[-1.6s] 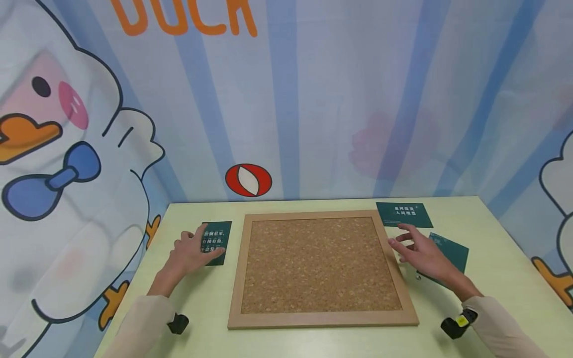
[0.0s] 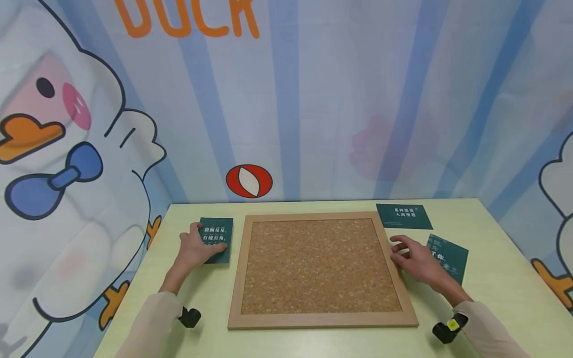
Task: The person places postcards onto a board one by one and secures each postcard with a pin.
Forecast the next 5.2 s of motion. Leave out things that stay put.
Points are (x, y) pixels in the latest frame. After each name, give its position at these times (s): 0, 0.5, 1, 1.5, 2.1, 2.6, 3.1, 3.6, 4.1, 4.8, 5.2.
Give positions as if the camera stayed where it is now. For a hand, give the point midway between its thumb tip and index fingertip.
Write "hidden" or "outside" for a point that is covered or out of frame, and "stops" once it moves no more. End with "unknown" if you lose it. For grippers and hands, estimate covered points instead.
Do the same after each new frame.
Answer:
green postcard with three lines of white text: (214, 240) (238, 243) (258, 260) (265, 271) (267, 274) stops
small silver thumbtack: (402, 237) (402, 237) (402, 237) (402, 237) (402, 237) (402, 237) (402, 237) (402, 237) (402, 237) (401, 236) (389, 229)
left hand: (217, 230) (238, 233) (257, 249) (264, 260) (266, 265) stops
right hand: (381, 242) (382, 244) (382, 244) (382, 245) (382, 245) (382, 245) (382, 245) (387, 230) (393, 232) (390, 233) (379, 226)

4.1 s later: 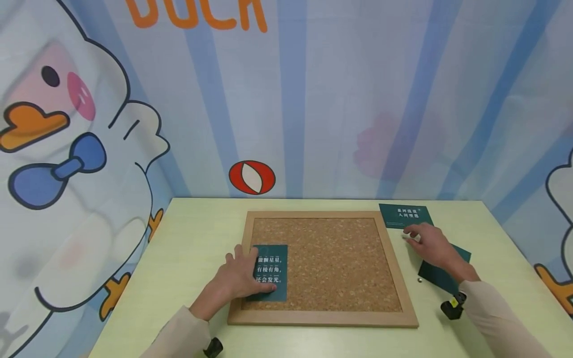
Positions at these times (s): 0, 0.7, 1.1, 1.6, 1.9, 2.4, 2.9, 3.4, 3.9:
small silver thumbtack: (405, 238) (404, 237) (392, 230) (349, 223) (322, 228) (293, 240) (284, 245) stops
right hand: (395, 232) (392, 233) (381, 226) (344, 221) (318, 226) (290, 237) (282, 241) stops

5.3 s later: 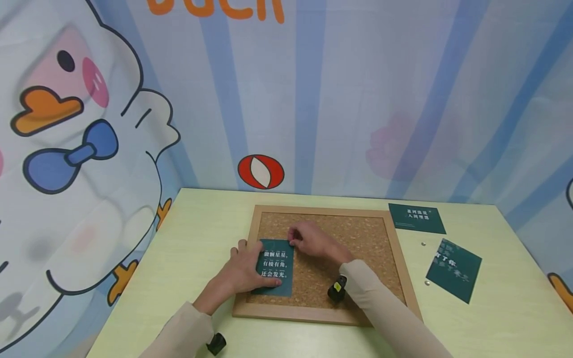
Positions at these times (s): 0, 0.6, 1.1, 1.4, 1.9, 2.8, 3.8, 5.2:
right hand: (289, 237) (290, 236) (290, 236) (290, 237) (290, 238) (291, 237) (316, 225) (443, 257)

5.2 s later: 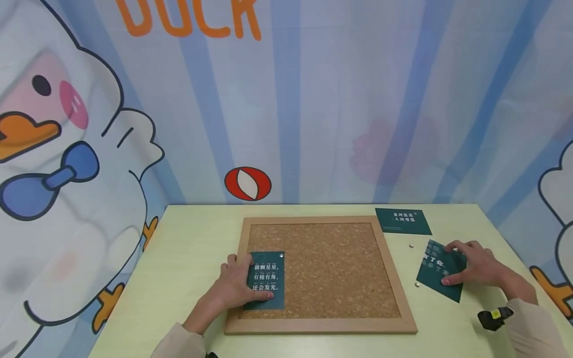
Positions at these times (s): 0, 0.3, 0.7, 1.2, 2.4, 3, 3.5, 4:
green postcard with white and faded text: (442, 271) (443, 274) (446, 277) (454, 273) (374, 248) (326, 264) (314, 276) (313, 280)
right hand: (432, 257) (432, 258) (438, 260) (444, 255) (362, 232) (314, 247) (303, 259) (303, 264)

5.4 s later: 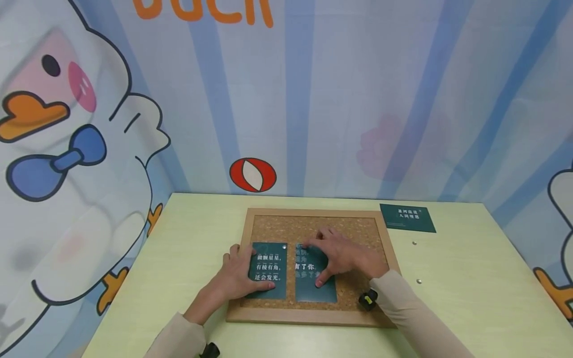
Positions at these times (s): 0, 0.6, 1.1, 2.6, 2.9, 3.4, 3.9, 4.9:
left hand: (267, 260) (277, 261) (308, 295) stops
right hand: (305, 258) (305, 258) (305, 258) (354, 227) (381, 227) (402, 239) (404, 240) (397, 236)

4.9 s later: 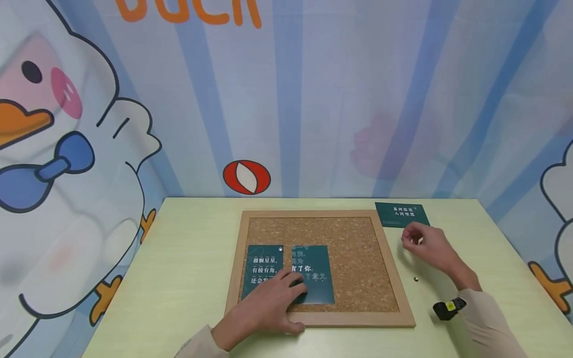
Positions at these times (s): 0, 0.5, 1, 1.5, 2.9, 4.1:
small silver thumbtack: (404, 242) (377, 234) (350, 242) (329, 248) (325, 248) (323, 247)
right hand: (393, 234) (370, 229) (345, 238) (324, 244) (321, 240) (320, 241)

